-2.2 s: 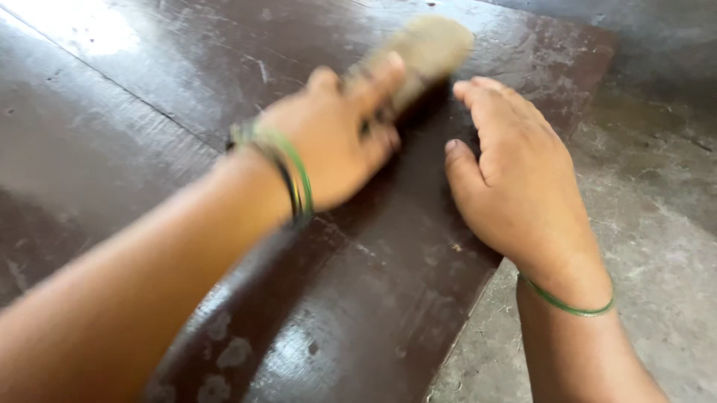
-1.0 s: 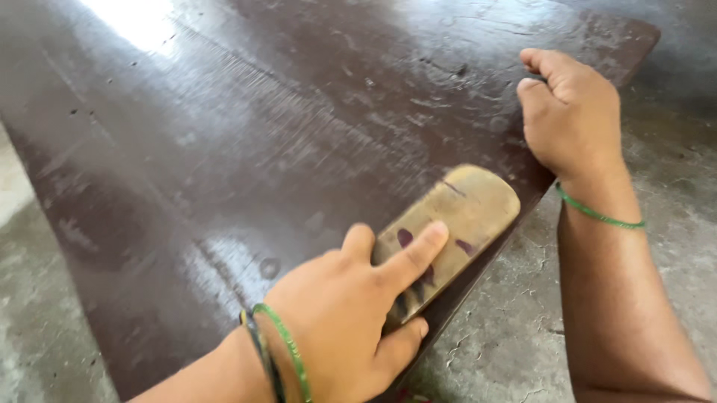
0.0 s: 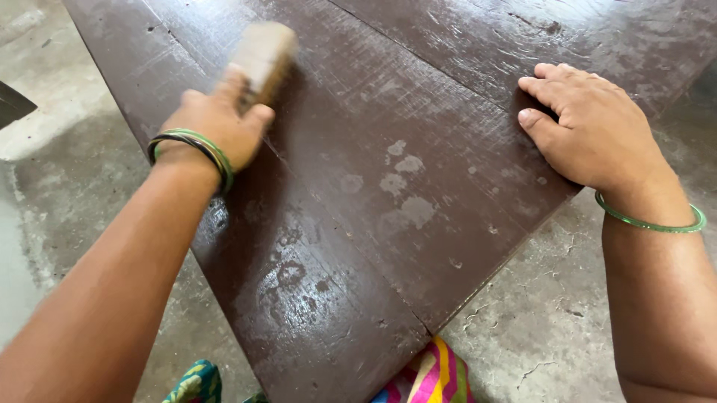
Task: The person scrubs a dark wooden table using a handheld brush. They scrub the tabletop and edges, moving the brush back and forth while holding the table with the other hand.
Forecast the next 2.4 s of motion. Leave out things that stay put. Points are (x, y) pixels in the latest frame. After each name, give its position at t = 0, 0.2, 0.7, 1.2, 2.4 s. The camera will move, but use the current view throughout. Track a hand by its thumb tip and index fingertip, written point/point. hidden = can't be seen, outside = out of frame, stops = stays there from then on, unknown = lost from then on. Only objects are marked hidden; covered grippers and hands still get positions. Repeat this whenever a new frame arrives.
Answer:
wooden scrub brush: (255, 73) (394, 171) (346, 133) (235, 86) (437, 6)
left hand: (276, 117)/(246, 75) (368, 230)/(354, 161) (337, 202)/(315, 144) (264, 135)/(227, 85) (302, 116)/(290, 100)
right hand: (529, 115)/(529, 81) (532, 112)/(532, 77) (530, 112)/(530, 78) (536, 110)/(537, 75) (424, 51)/outside

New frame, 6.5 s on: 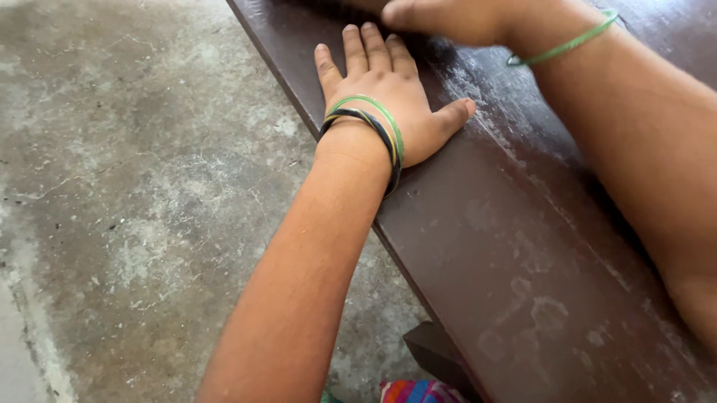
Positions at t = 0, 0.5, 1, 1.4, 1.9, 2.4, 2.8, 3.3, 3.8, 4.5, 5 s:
wooden scrub brush: hidden hidden (600, 39) (561, 117) (549, 204) (613, 104) (704, 79) (587, 90) (525, 118) (546, 120) (618, 64)
left hand: (469, 105)/(386, 30) (468, 105)/(389, 30) (480, 126)/(390, 27) (459, 29)/(400, 32) (451, 69)/(415, 38) (437, 91)/(413, 33) (422, 77)/(412, 32) (447, 98)/(422, 39) (445, 99)/(421, 41) (452, 100)/(424, 35) (451, 98)/(424, 32)

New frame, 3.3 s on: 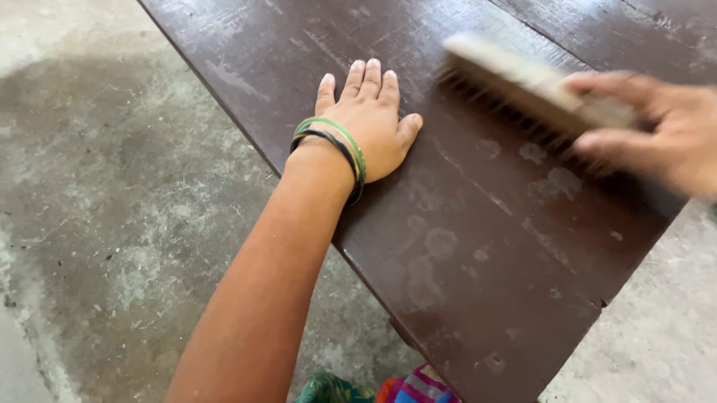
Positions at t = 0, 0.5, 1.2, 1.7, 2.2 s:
wooden scrub brush: (538, 95) (489, 126) (509, 125) (564, 68) hidden
right hand: (573, 153)/(576, 89) (550, 187)/(549, 114) (564, 185)/(564, 110) (578, 144)/(600, 80) (573, 42)/(614, 18)

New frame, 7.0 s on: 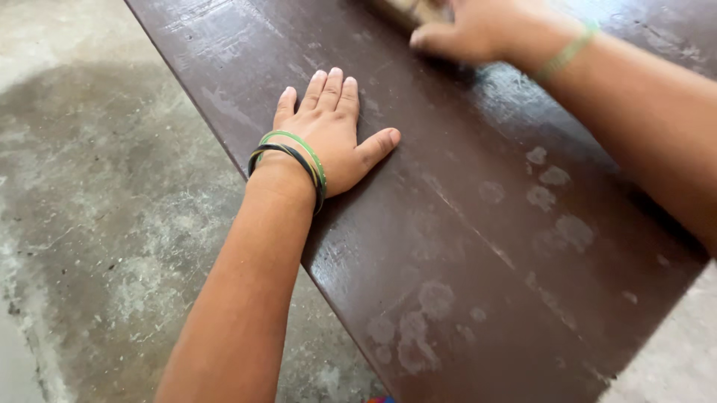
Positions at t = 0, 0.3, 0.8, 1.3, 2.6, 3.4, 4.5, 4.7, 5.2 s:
wooden scrub brush: (409, 9) (513, 14) (508, 151) (507, 183) outside (478, 167) (531, 177) (611, 122) (587, 166)
left hand: (393, 134)/(342, 75) (392, 133)/(341, 74) (387, 133)/(341, 71) (379, 122)/(346, 73) (329, 59)/(354, 73) (319, 53)/(350, 69) (418, 150)/(374, 86) (420, 154)/(367, 88) (481, 210)/(428, 120)
right hand: (422, 60)/(424, 7) (533, 81)/(547, 18) (564, 213)/(560, 133) (572, 262)/(556, 174) outside/(466, 333) (540, 240)/(503, 158) (590, 242)/(586, 159) (651, 190)/(660, 136) (626, 231)/(641, 162)

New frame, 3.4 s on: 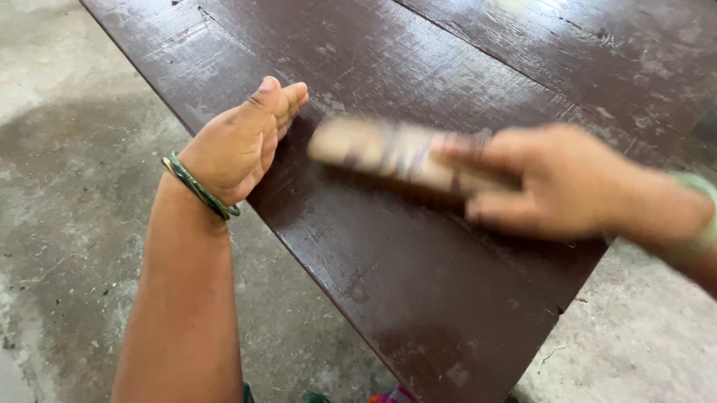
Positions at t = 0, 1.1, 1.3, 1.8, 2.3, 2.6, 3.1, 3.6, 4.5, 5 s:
wooden scrub brush: (414, 159) (470, 164) (538, 109) (526, 150) (587, 51) (656, 75) (547, 130) (511, 1) (516, 46) (437, 111)
left hand: (265, 82)/(302, 93) (367, 152)/(326, 105) (369, 156)/(320, 107) (425, 196)/(374, 126) (492, 171)/(428, 103) (504, 168)/(443, 99) (508, 172)/(444, 102) (508, 173)/(447, 102) (436, 157)/(411, 93) (353, 91)/(346, 47)
right hand: (473, 213)/(436, 149) (527, 212)/(512, 142) (580, 163)/(582, 116) (566, 202)/(571, 140) (600, 113)/(636, 57) (663, 137)/(697, 82) (595, 190)/(600, 123) (523, 41)/(539, 13) (545, 94)/(548, 41) (471, 169)/(471, 105)

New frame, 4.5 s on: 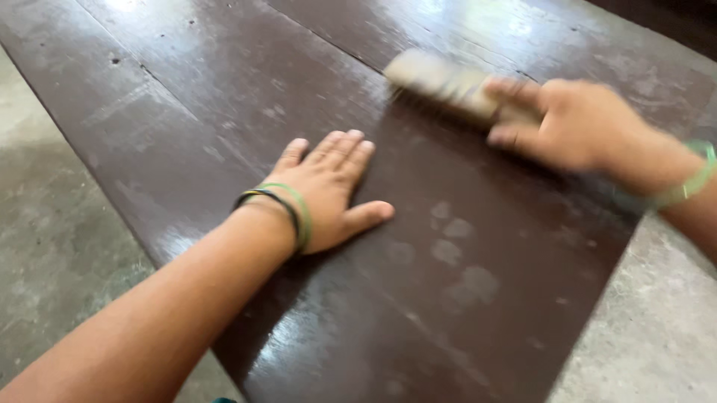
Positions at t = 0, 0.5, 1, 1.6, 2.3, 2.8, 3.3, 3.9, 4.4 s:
wooden scrub brush: (465, 92) (389, 160) (395, 48) (358, 46) (345, 71) (408, 8) (519, 4) outside (428, 122)
left hand: (386, 210)/(362, 142) (303, 139)/(298, 93) (308, 120)/(305, 76) (309, 124)/(308, 78) (313, 121)/(309, 76) (320, 125)/(316, 82) (320, 128)/(318, 84) (323, 125)/(319, 84) (328, 122)/(324, 83)
right hand: (496, 139)/(495, 86) (424, 221)/(422, 152) (408, 78)/(441, 54) (371, 93)/(383, 48) (364, 122)/(376, 77) (407, 50)/(436, 11) (501, 27)/(541, 14) (414, 21)/(444, 8) (427, 175)/(457, 126)

